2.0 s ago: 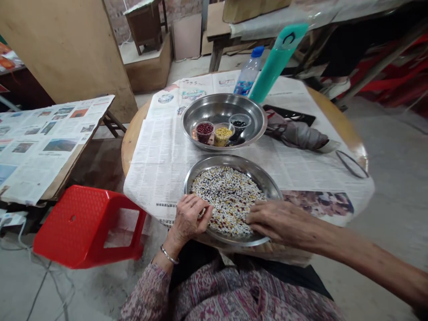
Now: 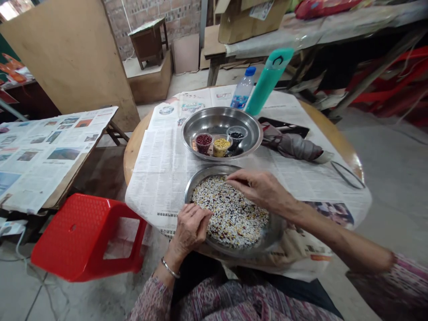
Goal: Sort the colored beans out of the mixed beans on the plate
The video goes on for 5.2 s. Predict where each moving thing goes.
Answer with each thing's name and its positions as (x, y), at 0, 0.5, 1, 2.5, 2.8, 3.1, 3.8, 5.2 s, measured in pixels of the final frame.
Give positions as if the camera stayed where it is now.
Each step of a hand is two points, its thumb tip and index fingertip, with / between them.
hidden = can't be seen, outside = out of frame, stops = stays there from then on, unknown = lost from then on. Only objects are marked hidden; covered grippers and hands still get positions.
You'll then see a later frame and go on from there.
left hand: (210, 215)/(212, 217) (209, 216)/(212, 217) (211, 216)/(209, 224) (212, 217)/(210, 219) (211, 219)/(207, 212) (210, 218)/(205, 211) (237, 231)/(240, 224) (216, 194)/(221, 192)
right hand: (228, 182)/(224, 185) (218, 143)/(217, 143) (218, 142)/(217, 143) (220, 214)/(217, 217) (200, 199)/(199, 196) (222, 203)/(219, 206) (253, 206)/(246, 205) (268, 207)/(260, 208)

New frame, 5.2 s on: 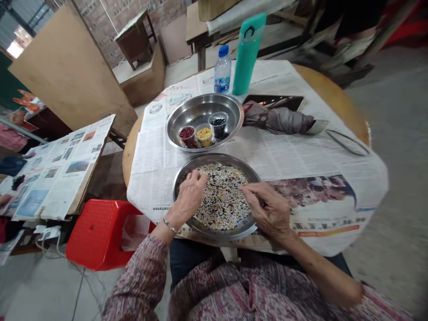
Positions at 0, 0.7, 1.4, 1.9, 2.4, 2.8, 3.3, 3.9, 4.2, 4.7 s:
mixed beans and white grains: (221, 195) (219, 196) (212, 187) (222, 197) (214, 190) (219, 197) (215, 197) (210, 194) (213, 194) (214, 200)
left hand: (204, 185)/(209, 182) (221, 180)/(221, 171) (244, 210)/(249, 201) (224, 193)/(217, 177) (232, 200)/(235, 202) (197, 204)/(203, 204) (194, 208)/(199, 210) (194, 208)/(201, 205) stops
right hand: (246, 192)/(238, 194) (245, 192)/(239, 195) (251, 192)/(240, 192) (252, 191)/(241, 193) (258, 190)/(245, 193) (254, 191)/(242, 195) (224, 198)/(227, 193) (211, 210)/(207, 213) (209, 214)/(204, 217) (209, 195)/(205, 192)

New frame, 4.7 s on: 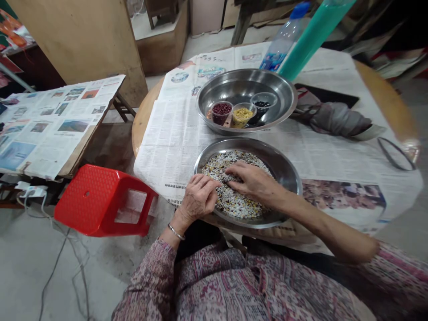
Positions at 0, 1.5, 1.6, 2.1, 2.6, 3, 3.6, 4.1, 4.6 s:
mixed beans and white grains: (235, 185) (235, 183) (235, 182) (237, 186) (238, 178) (240, 180) (240, 175) (238, 185) (237, 186)
left hand: (214, 188)/(221, 188) (212, 187)/(220, 186) (212, 187)/(220, 187) (212, 187)/(219, 188) (212, 187)/(220, 185) (208, 186)/(211, 178) stops
right hand: (230, 179)/(225, 176) (243, 190)/(237, 193) (245, 200)/(240, 204) (239, 171)/(233, 169) (234, 192)/(228, 195) (210, 183)/(203, 184) (235, 202)/(223, 202) (240, 160)/(231, 162) (224, 169)/(215, 167)

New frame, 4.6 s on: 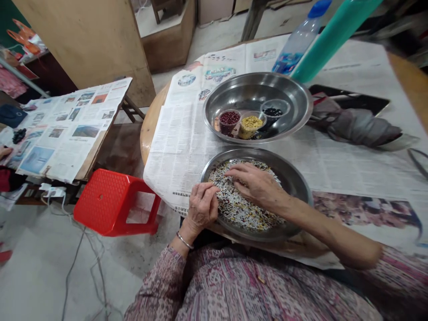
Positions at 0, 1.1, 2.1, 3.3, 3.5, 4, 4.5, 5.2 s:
left hand: (215, 195)/(221, 191) (225, 194)/(230, 184) (242, 221)/(251, 224) (241, 178)/(246, 173) (246, 180)/(257, 176) (266, 177)/(266, 169) (233, 189)/(233, 190) (223, 196)/(228, 195)
right hand: (232, 179)/(223, 177) (272, 186)/(263, 180) (270, 226)/(262, 228) (257, 182)/(248, 179) (267, 193)/(253, 185) (289, 195)/(272, 184) (273, 191)/(264, 182) (242, 184)/(242, 176)

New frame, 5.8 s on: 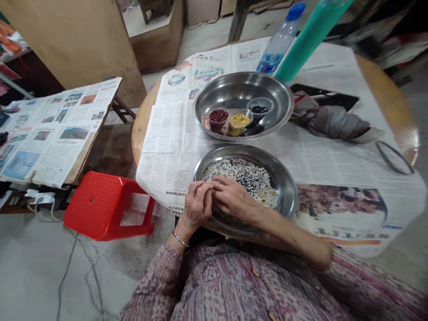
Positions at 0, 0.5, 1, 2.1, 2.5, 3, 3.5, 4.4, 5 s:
mixed beans and white grains: (240, 185) (236, 188) (235, 190) (238, 186) (233, 190) (233, 190) (238, 184) (234, 188) (233, 193)
right hand: (211, 197)/(206, 198) (242, 204)/(233, 200) (249, 187)/(242, 184) (213, 193)/(207, 184) (242, 183)/(235, 180) (242, 171)/(231, 166) (234, 208)/(222, 208) (237, 191)/(231, 193) (230, 177)/(221, 179)

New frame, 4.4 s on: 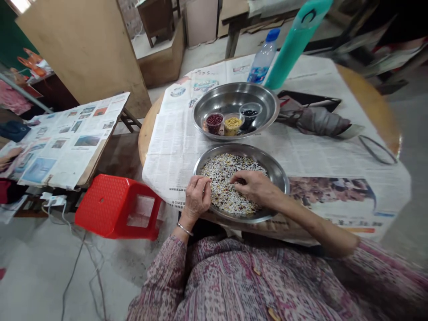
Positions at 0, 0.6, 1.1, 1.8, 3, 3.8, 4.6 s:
right hand: (235, 185)/(230, 188) (228, 173)/(221, 175) (233, 181)/(228, 182) (215, 201)/(211, 196) (218, 193)/(214, 193) (227, 198)/(227, 201) (237, 161)/(230, 162)

